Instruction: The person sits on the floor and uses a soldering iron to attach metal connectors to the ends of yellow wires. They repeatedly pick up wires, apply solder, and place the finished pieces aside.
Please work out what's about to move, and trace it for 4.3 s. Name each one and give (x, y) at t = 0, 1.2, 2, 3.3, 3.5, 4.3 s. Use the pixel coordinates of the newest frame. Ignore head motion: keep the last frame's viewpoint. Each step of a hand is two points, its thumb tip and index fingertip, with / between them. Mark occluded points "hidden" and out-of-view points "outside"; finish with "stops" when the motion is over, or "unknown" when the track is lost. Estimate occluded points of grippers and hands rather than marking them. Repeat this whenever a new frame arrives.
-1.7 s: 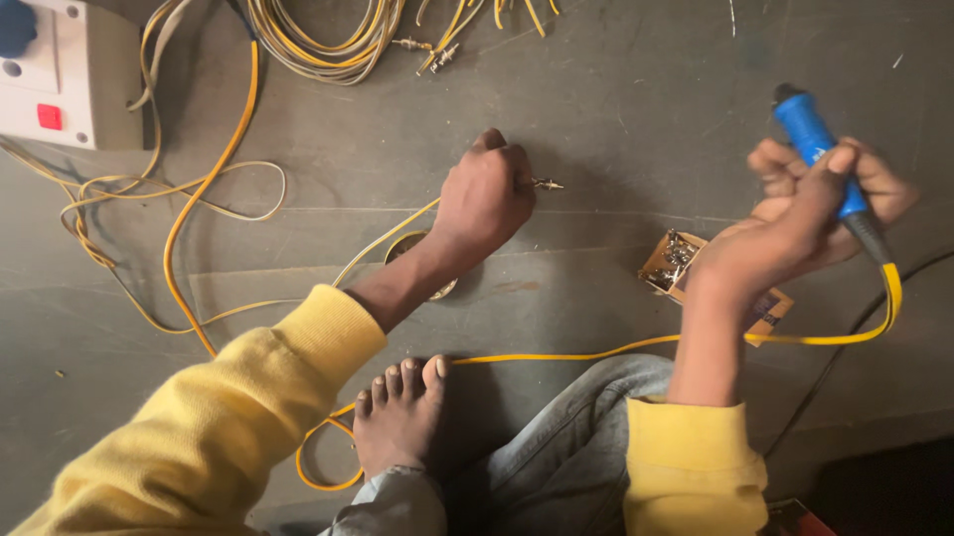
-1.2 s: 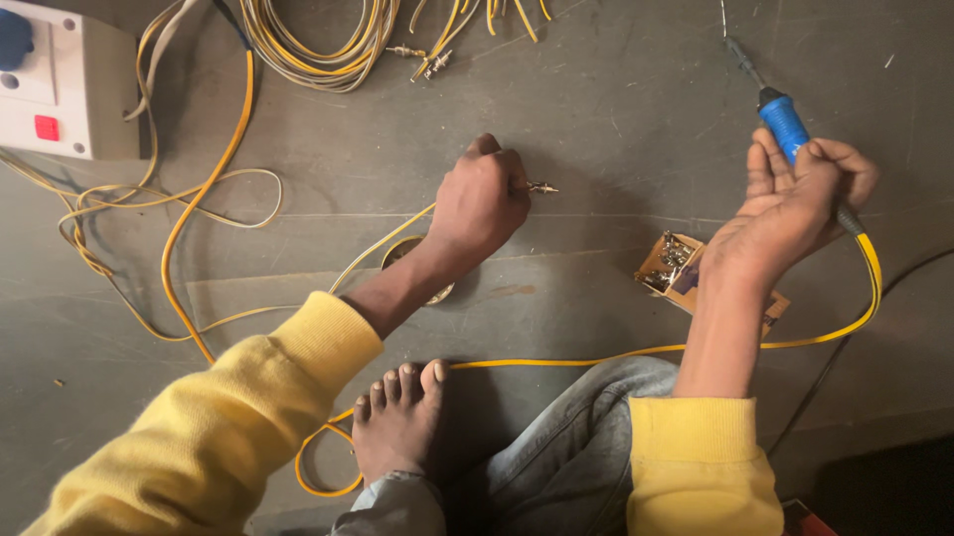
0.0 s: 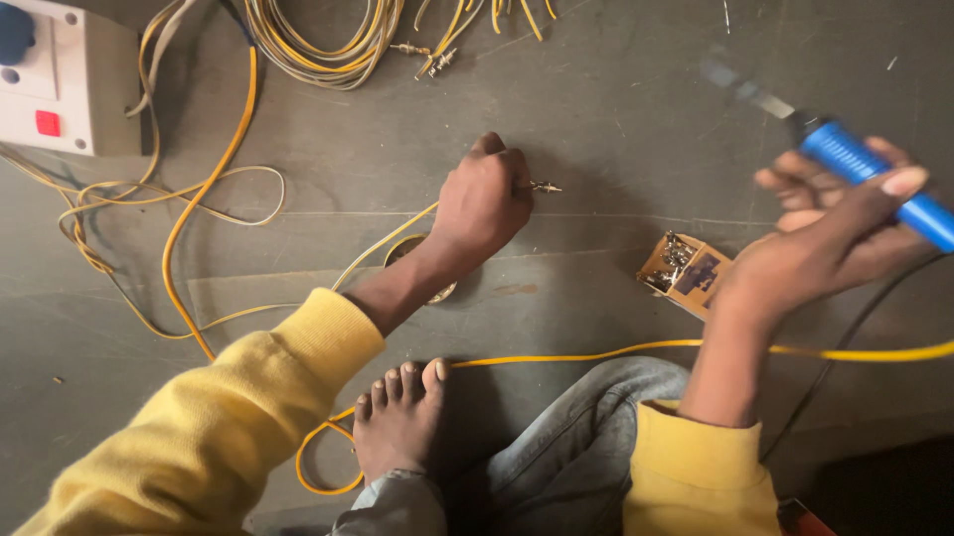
blue soldering iron: (838, 150) (615, 195) (621, 200) (609, 234) (609, 236) (602, 244)
right hand: (887, 181)/(879, 158) (625, 186)/(654, 188) (635, 192)/(657, 193) (617, 244)/(640, 233) (615, 248)/(640, 238) (608, 257)/(631, 244)

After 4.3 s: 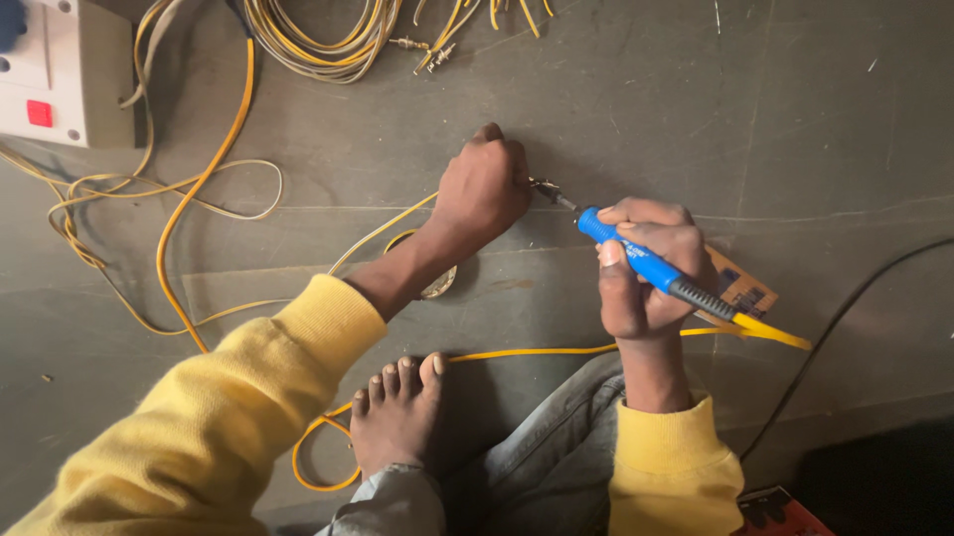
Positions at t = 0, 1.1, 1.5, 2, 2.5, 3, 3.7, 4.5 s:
blue soldering iron: (604, 231) (813, 188) (832, 183) stops
yellow wire with metal connector attached: (429, 198) (427, 198) (429, 197) (432, 200) (435, 197) (435, 197) (444, 185) (661, 187)
left hand: (518, 181)/(517, 178) (514, 175)/(517, 174) (517, 177)/(521, 175) (523, 174)/(525, 175) (529, 179)/(529, 178) (534, 182)/(531, 172) (531, 172)/(535, 166) (658, 203)/(657, 186)
right hand: (611, 243)/(633, 230) (867, 231)/(849, 210) (835, 195)/(788, 169) (757, 149)/(708, 136) (685, 145)/(665, 137) (603, 168)/(604, 156) (571, 185)/(579, 163) (658, 206)/(700, 180)

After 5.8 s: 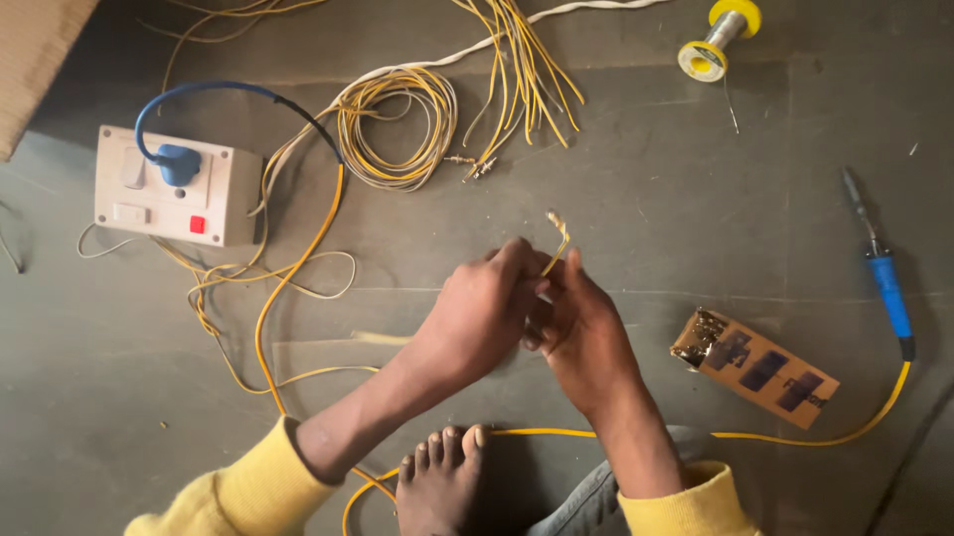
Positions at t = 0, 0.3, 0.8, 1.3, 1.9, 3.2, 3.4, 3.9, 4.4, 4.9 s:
yellow wire with metal connector attached: (552, 262) (555, 251) (549, 265) (545, 309) (524, 329) (563, 373) (569, 368) (536, 329) (289, 127) hidden
small metal connector: (458, 159) (458, 159) (458, 159) (458, 159) (458, 159) (458, 159) (458, 159) (458, 159) (458, 159) (488, 172)
left hand: (538, 276)/(531, 267) (546, 289)/(523, 286) (537, 303)/(519, 302) (516, 317)/(504, 249) (494, 338)/(487, 276) (521, 361)/(513, 296) (524, 364)/(508, 301) (518, 329)/(471, 282) (477, 463)/(463, 437) (453, 203)/(454, 164)
right hand: (578, 252)/(526, 251) (560, 251)/(541, 263) (569, 244)/(549, 251) (548, 332)/(538, 327) (554, 358)/(607, 319) (582, 399)/(640, 389) (588, 393)/(640, 363) (577, 317)/(605, 287) (568, 295)/(572, 278) (561, 278)/(559, 276)

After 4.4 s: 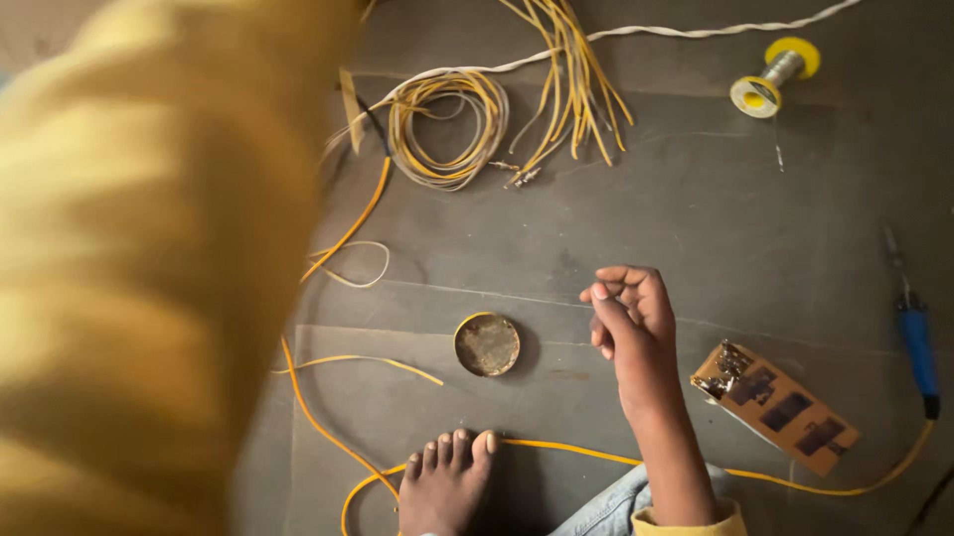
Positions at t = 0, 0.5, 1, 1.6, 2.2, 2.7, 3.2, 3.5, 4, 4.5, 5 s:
small metal connector: (501, 164) (534, 171) (566, 177) (582, 246) (564, 275) (571, 278) (542, 270) stops
short yellow and grey wire: hidden hidden hidden hidden hidden hidden hidden hidden (530, 288) (557, 246) (523, 310)
short yellow and grey wire: hidden hidden hidden hidden hidden hidden hidden hidden (534, 189) (558, 214) (586, 244)
left hand: (483, 461)/(473, 434) (498, 191)/(503, 154) (544, 203)/(544, 192) (567, 247)/(578, 227) (547, 276)/(553, 265) (481, 194)/(484, 188) (493, 113)/(479, 102) (495, 129)/(486, 120) (479, 348)/(479, 333) (532, 278)/(529, 256) (511, 257)/(498, 229)
right hand: (599, 293)/(605, 279) (594, 276)/(592, 274) (605, 243)/(598, 235) (591, 245)/(584, 242) (576, 280)/(573, 272) (589, 292)/(583, 270) (594, 275)/(598, 254) (590, 269)/(589, 252) (579, 224)/(554, 215) (575, 225)/(571, 228) (574, 257)/(545, 265)

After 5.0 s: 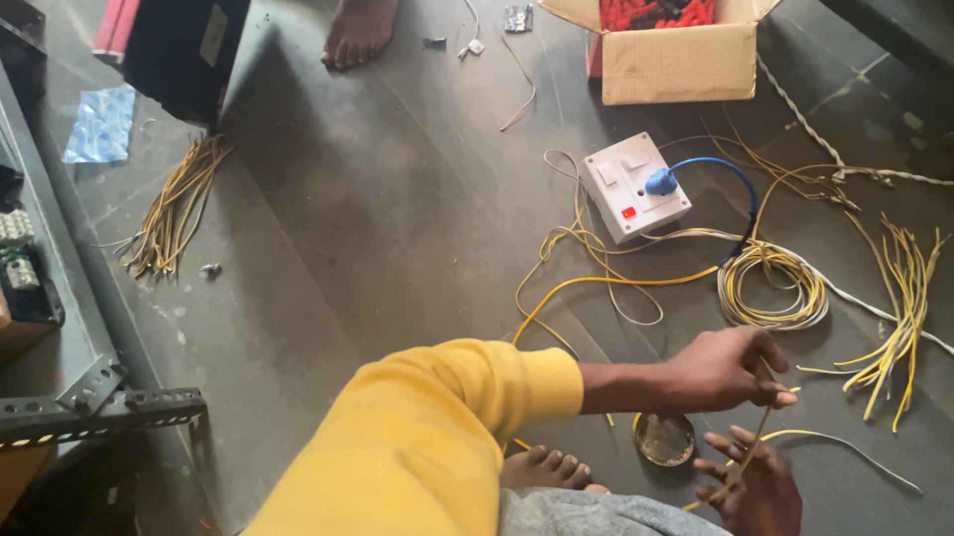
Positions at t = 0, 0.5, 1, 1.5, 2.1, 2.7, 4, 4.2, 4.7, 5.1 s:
round yellow flux tin: (663, 436) (663, 436) (672, 435) (771, 447) (798, 422) (804, 421) (798, 422) (798, 420) (762, 454) (716, 427)
short yellow and grey wire: (753, 444) (768, 427) (726, 415) (658, 440) (712, 429) (748, 422) (799, 395) (809, 401) (795, 396) (784, 393)
left hand: (790, 402)/(775, 376) (803, 390)/(780, 366) (786, 389)/(802, 382) (765, 410)/(771, 397) (778, 397)/(772, 397) (817, 412)/(802, 406) (802, 403)/(791, 396) (807, 410)/(798, 401) (774, 414)/(780, 406) (784, 406)/(769, 393)
right hand: (780, 444)/(738, 430) (749, 437)/(749, 430) (639, 442)/(706, 426) (765, 451)/(823, 451) (739, 414)/(850, 424) (755, 413)/(867, 425) (762, 419)/(872, 428) (763, 418)/(868, 425) (714, 442)/(801, 441) (533, 413)/(567, 380)

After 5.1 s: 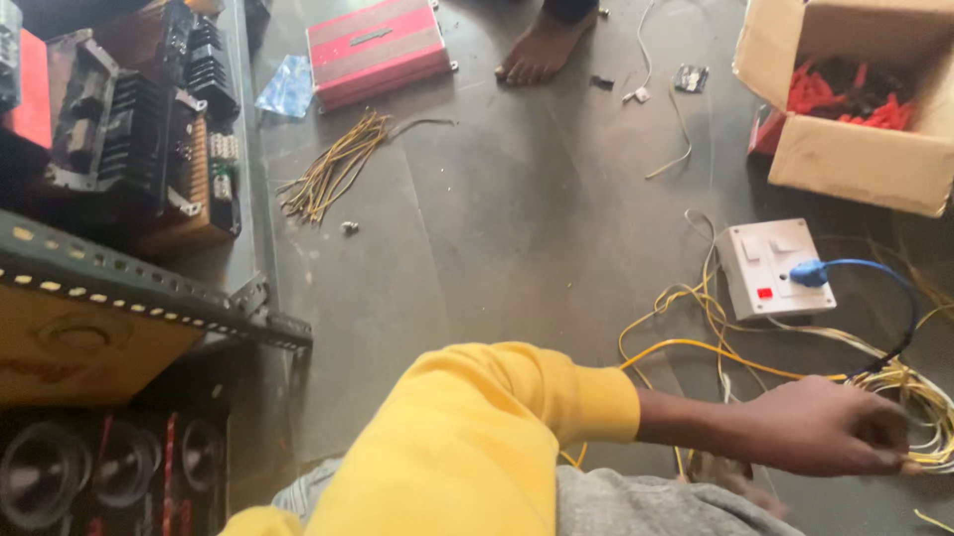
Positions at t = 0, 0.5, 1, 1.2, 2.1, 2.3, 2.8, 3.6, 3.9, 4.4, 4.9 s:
round yellow flux tin: (819, 500) (764, 461) (719, 429) stops
short yellow and grey wire: (909, 466) (844, 401) (777, 336) (784, 358) (822, 419) (814, 398) (812, 425) (792, 419) (788, 419) (782, 416) (793, 424)
left hand: (909, 478)/(890, 466) (891, 443)/(899, 429) (793, 344)/(778, 345) (802, 359)/(783, 364) (925, 489)/(941, 486) (924, 456)/(933, 454) (940, 505)/outside (927, 504)/(936, 507) (920, 505)/(935, 508) (921, 506)/(928, 503) (936, 516)/(937, 514)
right hand: (609, 449)/(648, 422) (590, 454)/(616, 436) (586, 478)/(585, 463) (625, 482)/(634, 443) outside outside outside outside outside outside outside

